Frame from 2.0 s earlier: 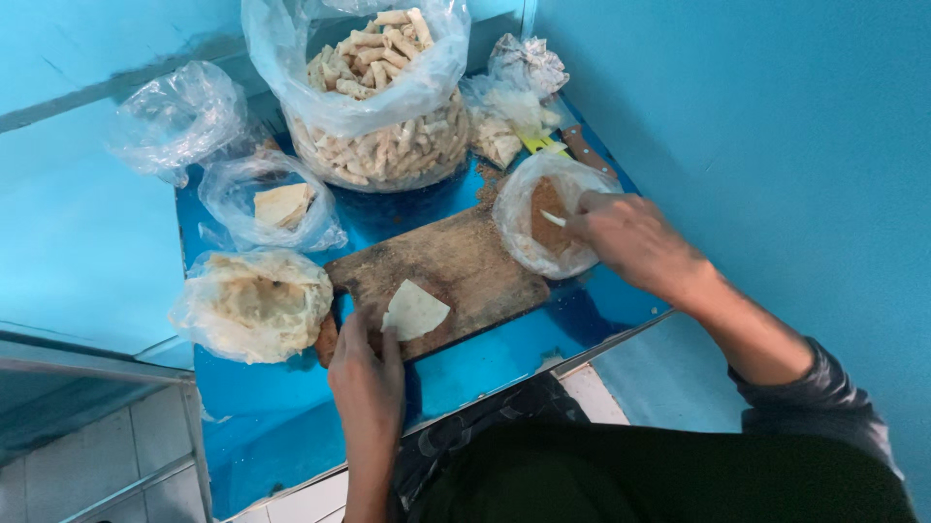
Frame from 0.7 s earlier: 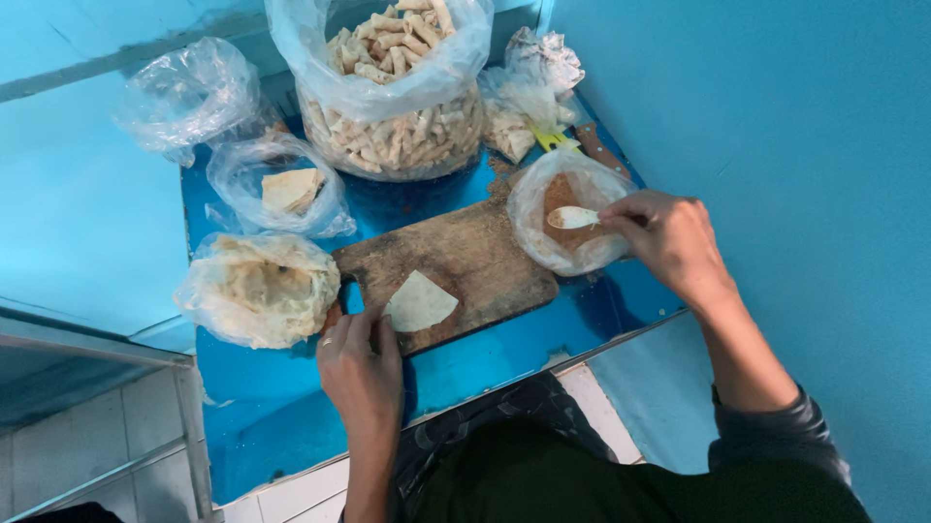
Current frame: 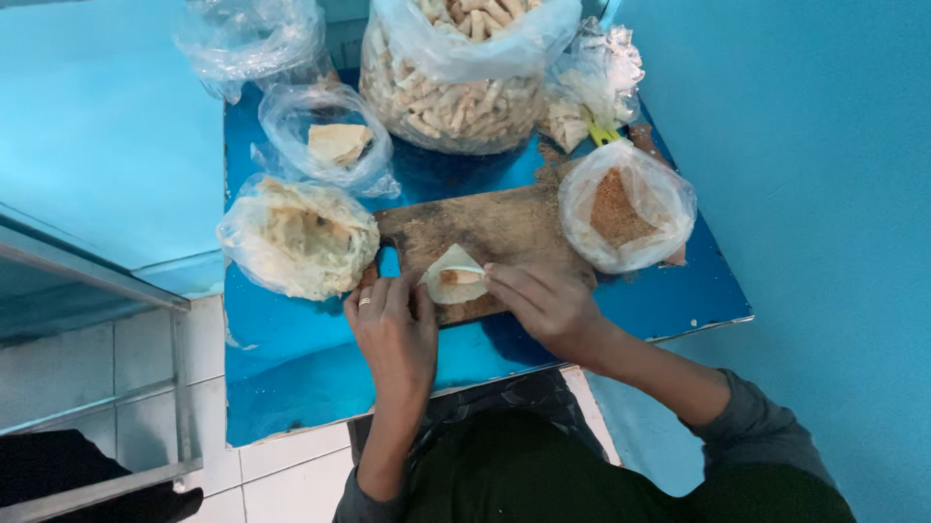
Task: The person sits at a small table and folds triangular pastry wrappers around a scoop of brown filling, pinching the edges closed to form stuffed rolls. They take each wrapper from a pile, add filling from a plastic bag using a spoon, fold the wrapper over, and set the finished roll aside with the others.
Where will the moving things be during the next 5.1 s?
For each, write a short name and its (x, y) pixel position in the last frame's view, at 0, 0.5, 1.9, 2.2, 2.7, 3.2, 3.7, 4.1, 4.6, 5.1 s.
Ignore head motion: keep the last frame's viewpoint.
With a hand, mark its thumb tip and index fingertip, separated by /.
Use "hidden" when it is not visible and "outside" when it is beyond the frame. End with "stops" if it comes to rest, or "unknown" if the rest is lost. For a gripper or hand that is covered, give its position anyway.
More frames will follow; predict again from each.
small white plastic spoon: (465, 272) (474, 264) (485, 272) (476, 272) (602, 198) (626, 243) stops
pale triangular pastry wrapper: (454, 278) (458, 279) (457, 276) (457, 276) (459, 277) (463, 277) (467, 272) (462, 268) (460, 264) (458, 256)
left hand: (420, 286)/(413, 275) (422, 288)/(417, 284) (421, 288)/(416, 279) (423, 287)/(420, 276) (429, 285)/(426, 274) (440, 295)/(445, 265) (455, 290)/(453, 270) (449, 306)/(453, 278) (453, 297)/(451, 280) (450, 268)/(439, 259)
right hand: (515, 303)/(493, 277) (530, 288)/(506, 266) (530, 300)/(510, 274) (527, 312)/(502, 281) (630, 226)/(625, 217) (517, 281)/(515, 268) (493, 279)/(496, 266) (487, 280)/(478, 270) (477, 299)/(474, 279) (466, 271)/(473, 253)

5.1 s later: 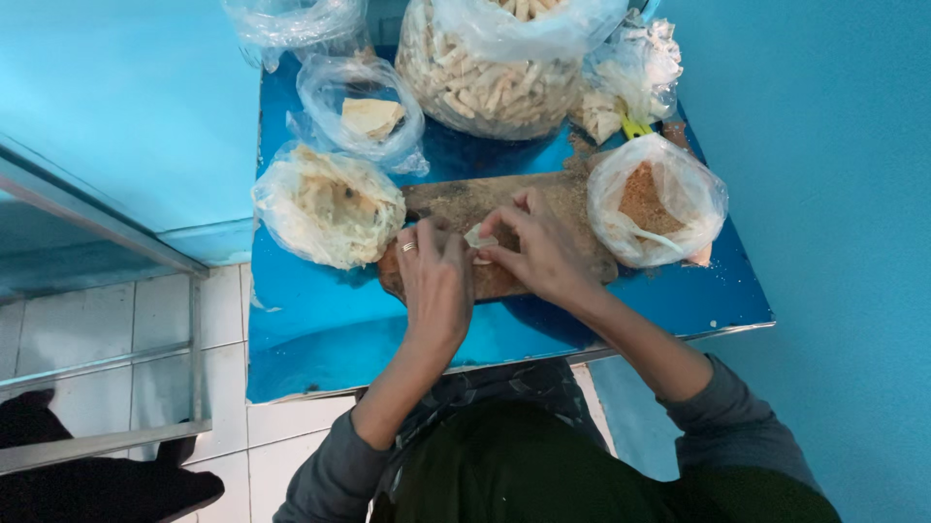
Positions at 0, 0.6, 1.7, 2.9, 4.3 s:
pale triangular pastry wrapper: (479, 241) (472, 242) (472, 249) (476, 244) (469, 224)
left hand: (470, 253)/(459, 242) (458, 265)/(453, 256) (462, 270)/(466, 250) (467, 259)/(464, 252) (346, 302)/(290, 265)
right hand: (485, 257)/(493, 239) (486, 264)/(486, 254) (490, 253)/(487, 240) (483, 252)/(490, 241) (472, 208)/(482, 193)

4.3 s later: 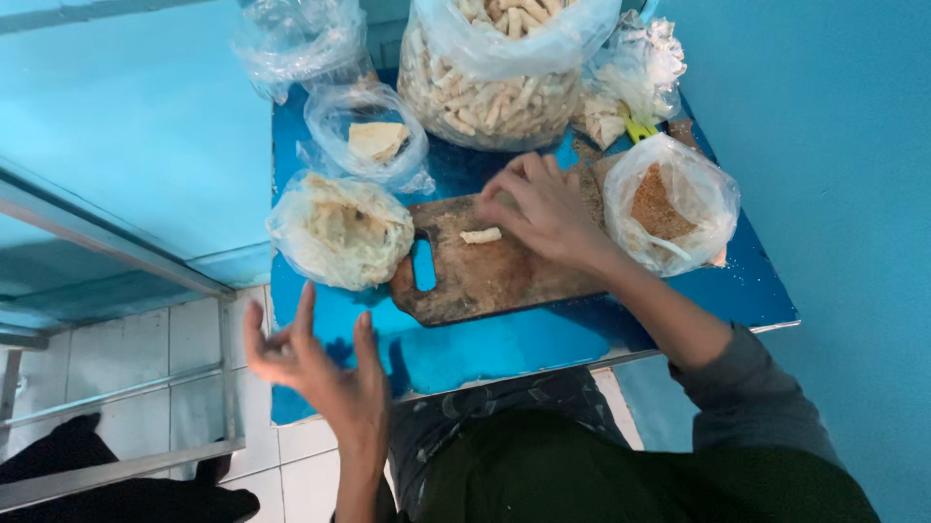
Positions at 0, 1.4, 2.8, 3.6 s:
pale triangular pastry wrapper: (480, 235) (516, 371) (514, 371) (504, 360)
left hand: (363, 320)/(307, 288) (504, 380)/(504, 367) (503, 380)/(500, 368) (499, 371)/(495, 356)
right hand: (481, 220)/(491, 204) (532, 363)/(522, 359) (527, 366)/(518, 356) (512, 359)/(511, 341)

